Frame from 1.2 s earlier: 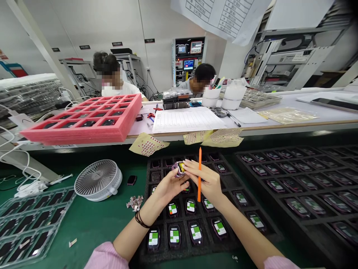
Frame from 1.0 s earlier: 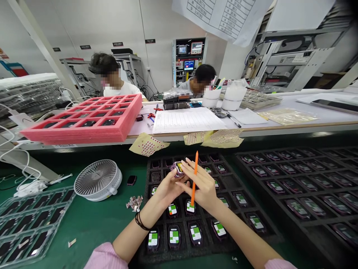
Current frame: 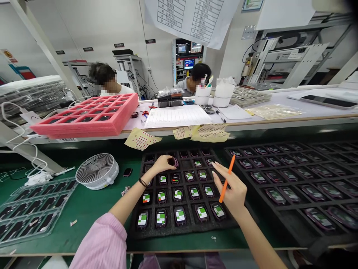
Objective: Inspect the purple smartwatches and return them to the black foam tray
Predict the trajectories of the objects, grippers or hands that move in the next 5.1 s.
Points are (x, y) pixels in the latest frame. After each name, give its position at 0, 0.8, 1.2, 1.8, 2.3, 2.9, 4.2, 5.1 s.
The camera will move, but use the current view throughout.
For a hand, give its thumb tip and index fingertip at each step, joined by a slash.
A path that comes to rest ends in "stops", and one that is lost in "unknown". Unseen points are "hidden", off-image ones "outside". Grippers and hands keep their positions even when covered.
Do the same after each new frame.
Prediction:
orange stylus: (227, 179) (226, 162) (215, 154) (207, 153) (196, 152) (192, 152) (200, 150) (193, 149)
purple smartwatch: (197, 163) (197, 163) (195, 155) (181, 152) (169, 154) (170, 156) (173, 156) (169, 154)
purple smartwatch: (210, 161) (210, 161) (210, 159) (211, 157) (187, 155) (183, 156) (189, 154) (185, 153)
left hand: (176, 169)/(176, 160) (195, 165)/(195, 161) (200, 167)/(199, 161) (187, 158)/(182, 148) (172, 156)/(171, 148) (173, 154)/(173, 150) (175, 166)/(176, 148) (176, 160)/(171, 147)
right hand: (215, 174)/(212, 165) (217, 164)/(216, 163) (209, 158)/(210, 156) (209, 150)/(205, 152) (186, 154)/(183, 147) (184, 155)/(179, 147) (189, 163)/(184, 149) (185, 157)/(182, 146)

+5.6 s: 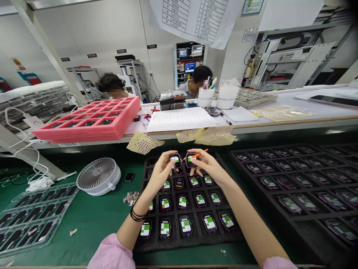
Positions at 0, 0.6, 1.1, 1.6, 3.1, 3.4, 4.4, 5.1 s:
purple smartwatch: (191, 160) (191, 159) (191, 158) (192, 159) (195, 160) (195, 162) (198, 163) (193, 160)

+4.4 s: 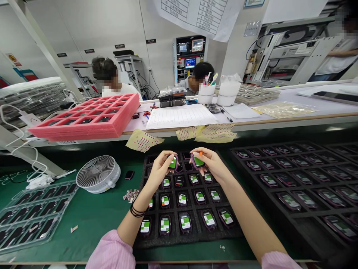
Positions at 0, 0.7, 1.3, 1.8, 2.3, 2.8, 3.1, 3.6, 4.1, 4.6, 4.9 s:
orange stylus: (201, 152) (199, 151) (199, 152) (195, 157) (191, 163) (191, 163) (191, 162) (223, 151) (221, 164) (222, 165) (222, 168)
purple smartwatch: (172, 162) (176, 156) (173, 156) (182, 165) (182, 170) (182, 170) (181, 171) (180, 167) stops
purple smartwatch: (198, 161) (193, 157) (193, 158) (188, 165) (186, 169) (187, 169) (186, 170) (184, 165) stops
left hand: (176, 155)/(176, 155) (179, 163)/(175, 147) (180, 165)/(174, 148) (185, 174)/(187, 159) (183, 176)/(188, 160) (184, 177)/(189, 161) (184, 178)/(190, 162) (183, 174)/(185, 157) stops
right hand: (194, 153)/(190, 155) (190, 162)/(187, 151) (191, 156)/(187, 150) (184, 161)/(180, 157) (186, 170)/(179, 160) (185, 174)/(179, 159) (182, 175)/(178, 161) (218, 146)/(204, 148) (222, 159)/(204, 168) (214, 161)/(200, 167) (210, 162)/(197, 169)

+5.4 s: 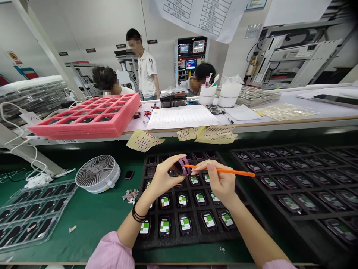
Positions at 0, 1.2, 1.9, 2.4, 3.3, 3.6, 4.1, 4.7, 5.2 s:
orange stylus: (219, 170) (202, 162) (206, 158) (219, 154) (214, 163) (214, 163) (213, 162) (176, 174) (171, 174)
purple smartwatch: (182, 167) (179, 166) (178, 160) (191, 163) (205, 167) stops
purple smartwatch: (186, 165) (186, 164) (191, 158) (214, 157) hidden hidden hidden (218, 162) (218, 162)
left hand: (183, 175)/(187, 157) (189, 173)/(186, 157) (184, 167)/(179, 152) (194, 171)/(193, 158) (157, 178)/(156, 173) (136, 201)/(136, 198) (142, 204)/(141, 206) (148, 188)/(156, 180) (149, 190)/(156, 180)
right hand: (207, 165)/(195, 172) (188, 164)/(200, 164) (193, 158)/(204, 161) (211, 156)/(218, 158) (206, 168)/(215, 167) (203, 170)/(214, 167) (207, 168)/(213, 165) (173, 181)/(170, 180) (170, 180)/(167, 179)

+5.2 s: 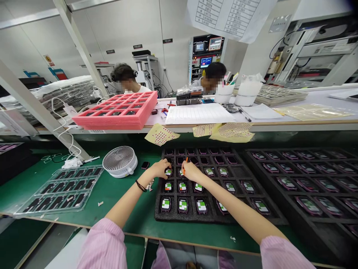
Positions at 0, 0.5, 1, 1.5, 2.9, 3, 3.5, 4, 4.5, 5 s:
orange stylus: (185, 166) (182, 170) (203, 154) (205, 147) stops
purple smartwatch: (168, 172) (166, 170) (171, 151) (180, 143) (184, 147) stops
purple smartwatch: (182, 172) (179, 172) (193, 153) (198, 145) (198, 148) stops
left hand: (165, 177)/(171, 170) (165, 177)/(169, 168) (175, 157)/(172, 147) (182, 145)/(180, 139) (186, 146)/(185, 144) (185, 145)/(185, 143) (184, 144)/(185, 143) (185, 145)/(185, 142) (187, 149)/(184, 142) (185, 145)/(184, 143)
right hand: (184, 171)/(181, 169) (179, 168)/(176, 169) (191, 158)/(190, 150) (198, 150)/(196, 145) (198, 149)/(195, 146) (198, 149)/(196, 146) (200, 146)/(197, 146) (199, 148)/(196, 146) (196, 155)/(194, 147) (197, 151)/(194, 147)

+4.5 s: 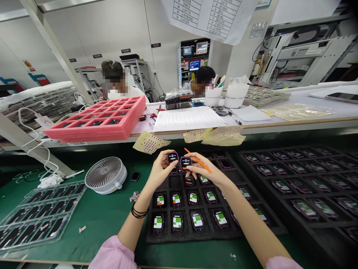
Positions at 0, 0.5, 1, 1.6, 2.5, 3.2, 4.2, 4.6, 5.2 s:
right hand: (187, 167)/(185, 158) (188, 163)/(186, 158) (189, 158)/(187, 158) (187, 166)/(187, 157) (189, 158)/(187, 159) (189, 158)/(187, 159) (189, 158)/(189, 160) (188, 165)/(188, 159) (186, 164)/(187, 160)

